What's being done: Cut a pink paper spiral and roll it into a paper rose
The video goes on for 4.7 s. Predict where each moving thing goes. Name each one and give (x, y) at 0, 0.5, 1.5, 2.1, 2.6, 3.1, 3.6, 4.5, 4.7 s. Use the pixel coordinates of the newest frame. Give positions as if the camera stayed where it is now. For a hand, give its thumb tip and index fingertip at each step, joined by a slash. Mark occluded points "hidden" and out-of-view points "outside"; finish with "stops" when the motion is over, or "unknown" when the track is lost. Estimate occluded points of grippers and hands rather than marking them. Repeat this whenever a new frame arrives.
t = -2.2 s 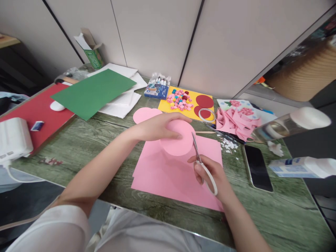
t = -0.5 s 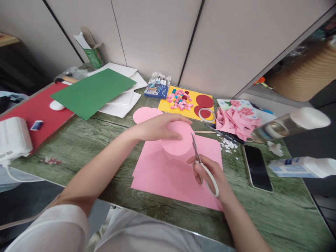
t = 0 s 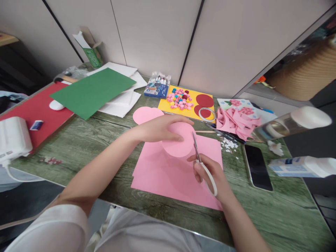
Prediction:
left hand: (182, 138)/(194, 124) (180, 135)/(193, 122) (181, 138)/(194, 125) (180, 135)/(192, 122) (179, 142)/(192, 130) (177, 137)/(191, 125) (177, 133)/(190, 122) stops

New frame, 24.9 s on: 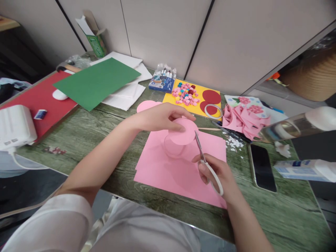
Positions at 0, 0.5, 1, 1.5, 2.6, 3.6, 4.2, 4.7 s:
left hand: (183, 128)/(195, 121) (184, 133)/(197, 127) (184, 132)/(197, 123) (183, 130)/(197, 125) (182, 130)/(197, 124) (182, 131)/(197, 125) (185, 135)/(198, 132) (183, 133)/(196, 126)

